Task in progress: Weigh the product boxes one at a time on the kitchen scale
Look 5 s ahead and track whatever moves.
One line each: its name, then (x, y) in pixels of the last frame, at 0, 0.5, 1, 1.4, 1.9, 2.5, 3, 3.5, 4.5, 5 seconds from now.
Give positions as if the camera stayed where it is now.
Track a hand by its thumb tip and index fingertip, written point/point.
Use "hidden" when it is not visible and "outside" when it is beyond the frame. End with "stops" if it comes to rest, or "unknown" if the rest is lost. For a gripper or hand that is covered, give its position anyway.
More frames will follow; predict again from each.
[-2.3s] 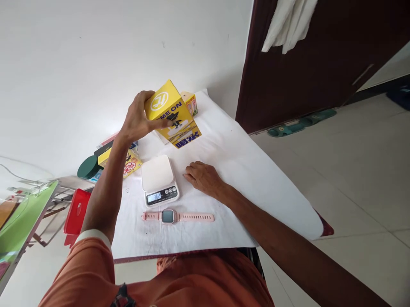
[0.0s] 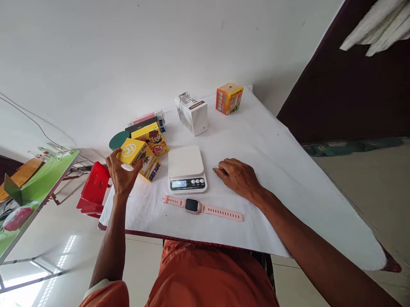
small orange box: (229, 98) (229, 98) (232, 95) (229, 98) (236, 114) (231, 109) (225, 94) (238, 87) (164, 141) (181, 155)
left hand: (141, 161)/(122, 149) (150, 150)/(121, 130) (247, 101)/(233, 78) (238, 99)/(226, 86) (233, 127)/(238, 103) (235, 113)/(228, 98) (233, 95)/(224, 82) (258, 97)/(235, 64) (177, 153)/(158, 126) (188, 166)/(176, 143)
right hand: (215, 167)/(223, 177) (217, 166)/(221, 174) (216, 168)/(217, 172) (218, 168)/(216, 173) (216, 169)/(217, 171) (217, 168)/(217, 171) (221, 171)/(221, 174) unknown

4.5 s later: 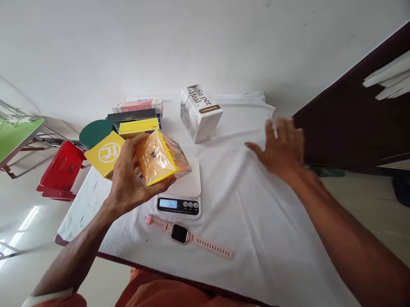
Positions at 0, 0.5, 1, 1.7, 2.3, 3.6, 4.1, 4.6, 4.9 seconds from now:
small orange box: (161, 159) (179, 179) (182, 183) (181, 179) (93, 210) (97, 184) stops
white Super Meal box: (201, 113) (201, 113) (201, 113) (201, 113) (201, 113) (214, 143) (185, 181) (197, 165) (197, 165)
left hand: (175, 180)/(156, 137) (185, 192)/(175, 160) (183, 195)/(163, 152) (193, 195)/(170, 151) (108, 220)/(73, 198) (136, 207)/(137, 195) (139, 200)/(142, 190) stops
right hand: (247, 143)/(265, 123) (231, 179)/(233, 168) (216, 164)/(223, 175) (212, 188)/(214, 192) (209, 189)/(211, 193) (225, 150)/(253, 132) (202, 199)/(218, 149) (232, 170)/(236, 171) (237, 179)/(232, 165)

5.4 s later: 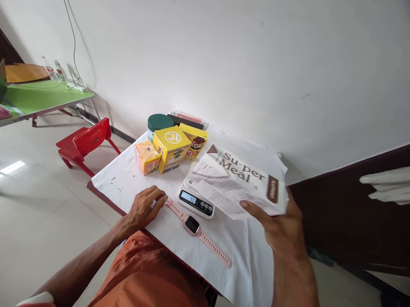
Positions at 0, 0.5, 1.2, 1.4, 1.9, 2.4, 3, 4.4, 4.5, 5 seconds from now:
tall yellow water bottle box: (172, 148) (172, 148) (172, 148) (170, 142) (198, 140) (217, 167) (220, 168) (236, 175) stops
white Super Meal box: (236, 182) (137, 186) (140, 172) stops
left hand: (165, 196)/(166, 199) (175, 241)/(165, 251) (176, 218)/(171, 223) (176, 213)/(169, 221) (175, 214)/(172, 220) (175, 214)/(174, 216) (189, 206)/(181, 180) (188, 187)/(181, 172) (188, 187)/(181, 171) (192, 189)/(184, 172)
right hand: (240, 199)/(257, 180) (144, 208)/(163, 184) (169, 154)/(190, 134) (158, 149)/(179, 131) (199, 145)/(229, 119) (215, 168)/(243, 152) (219, 178)/(233, 147) (233, 181)/(219, 173) (234, 180)/(218, 174) (240, 182)/(225, 177)

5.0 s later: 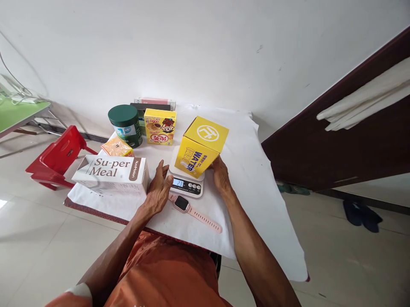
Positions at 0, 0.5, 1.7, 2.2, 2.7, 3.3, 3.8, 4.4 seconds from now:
tall yellow water bottle box: (201, 148) (201, 148) (208, 138) (228, 101) (227, 103) stops
flat yellow chocolate snack box: (160, 127) (160, 127) (160, 127) (160, 127) (160, 127) (168, 116) (204, 150) (203, 152)
left hand: (170, 174)/(163, 160) (172, 179)/(164, 163) (172, 182)/(164, 165) (176, 181)/(164, 164) (177, 187)/(162, 166) (175, 186)/(161, 165) stops
right hand: (215, 153)/(204, 152) (222, 183)/(225, 170) (205, 155)/(218, 135) (221, 113)/(238, 106) unknown

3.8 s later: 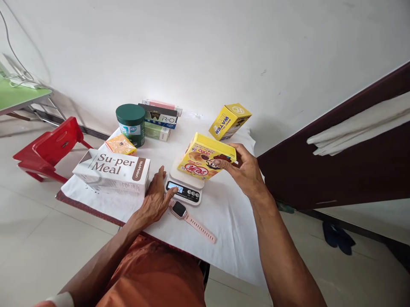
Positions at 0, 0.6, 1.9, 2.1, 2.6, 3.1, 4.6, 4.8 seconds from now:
white Super Meal box: (113, 171) (113, 171) (113, 171) (113, 171) (115, 172) (156, 146) (203, 159) (203, 159)
flat yellow chocolate snack box: (206, 158) (205, 159) (237, 133) (233, 132) stops
left hand: (174, 188)/(163, 166) (175, 187)/(164, 167) (174, 187)/(165, 167) (176, 189)/(165, 168) (172, 200)/(177, 201) (176, 192)/(171, 179) (163, 147)/(167, 147) (163, 150)/(167, 149)
right hand: (212, 162)/(220, 148) (249, 172)/(224, 164) (231, 141)/(236, 142) (232, 141)/(241, 144) (121, 193)/(128, 155) (163, 170)/(182, 138) (218, 176)/(217, 177) (235, 173)/(228, 167)

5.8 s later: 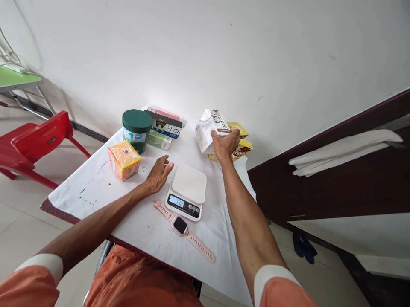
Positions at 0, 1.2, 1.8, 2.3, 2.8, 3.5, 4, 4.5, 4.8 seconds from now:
green lidded canister: (136, 130) (134, 128) (195, 135) (205, 170) (206, 170) (211, 170) (243, 164) (239, 161) (239, 161)
right hand: (213, 132)/(227, 128) (116, 124)/(142, 110) (188, 136)/(209, 112) (200, 172)/(218, 148) (249, 186)/(239, 181) (198, 173)/(219, 164) (230, 162)/(251, 164) (227, 160)/(257, 159) (114, 175)/(140, 139)

